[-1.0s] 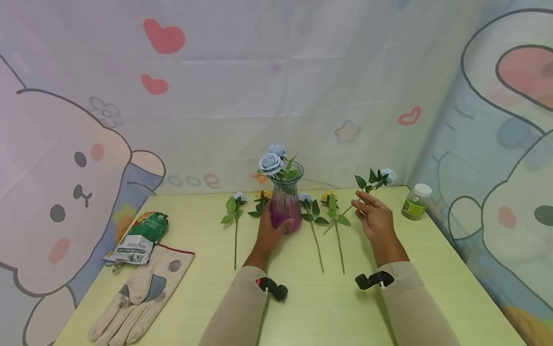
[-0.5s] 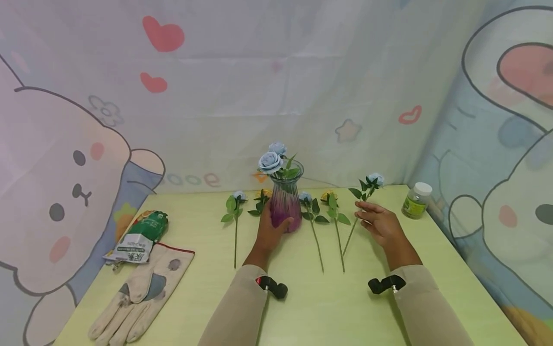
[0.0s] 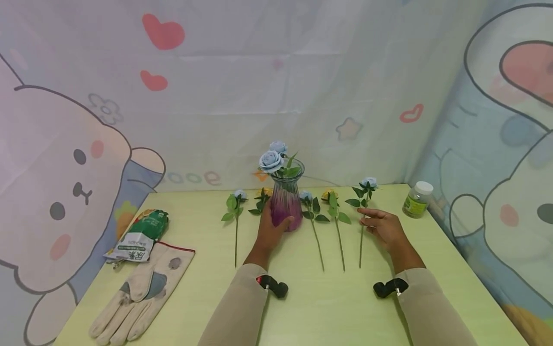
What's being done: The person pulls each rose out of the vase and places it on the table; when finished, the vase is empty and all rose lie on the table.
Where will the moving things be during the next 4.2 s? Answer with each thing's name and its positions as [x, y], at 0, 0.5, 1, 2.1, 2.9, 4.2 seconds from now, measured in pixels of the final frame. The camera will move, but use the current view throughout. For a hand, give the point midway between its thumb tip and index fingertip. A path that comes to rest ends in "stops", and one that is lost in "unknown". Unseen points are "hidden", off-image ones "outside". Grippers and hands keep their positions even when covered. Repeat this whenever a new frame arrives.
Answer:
right hand: [351, 211] [352, 217] [352, 220] [358, 213] [344, 202] [306, 175]

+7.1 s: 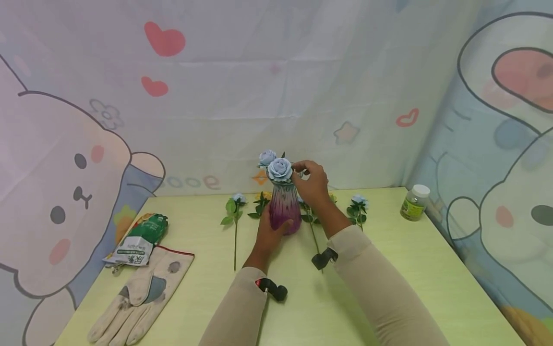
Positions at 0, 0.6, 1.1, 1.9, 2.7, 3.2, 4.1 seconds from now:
light blue rose: [283, 185] [282, 183] [284, 178] [303, 165] [298, 175] [294, 179] [309, 165]
right hand: [289, 171] [275, 175] [281, 168] [305, 155] [299, 162] [291, 174] [304, 162]

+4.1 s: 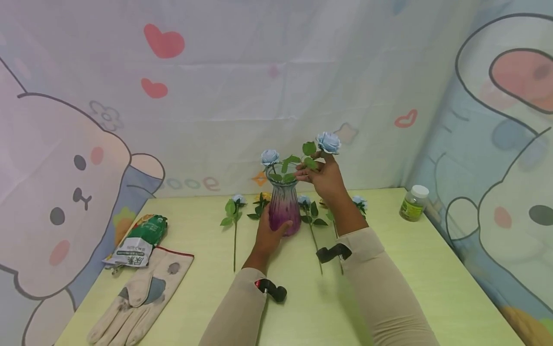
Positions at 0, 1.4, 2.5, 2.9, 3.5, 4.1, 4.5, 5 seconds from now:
light blue rose: [308, 165] [326, 155] [353, 164] [358, 173] [360, 192] [356, 203] [364, 209] [377, 214]
right hand: [303, 163] [307, 162] [335, 162] [341, 170] [340, 188] [345, 206] [354, 212] [363, 218]

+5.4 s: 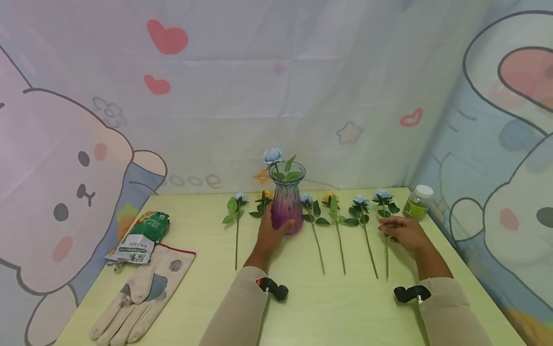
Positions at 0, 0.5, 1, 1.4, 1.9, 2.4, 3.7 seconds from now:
right hand: [371, 221] [369, 225] [364, 226] [365, 224] [354, 210] [326, 190] [280, 169]

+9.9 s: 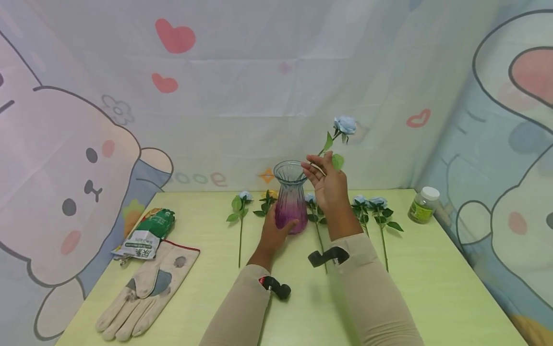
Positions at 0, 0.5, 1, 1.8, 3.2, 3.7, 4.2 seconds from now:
light blue rose: [322, 152] [327, 150] [337, 153] [372, 164] [401, 206] [409, 219] [406, 228]
right hand: [314, 155] [310, 163] [314, 160] [350, 164] [386, 213] [398, 227] [395, 229]

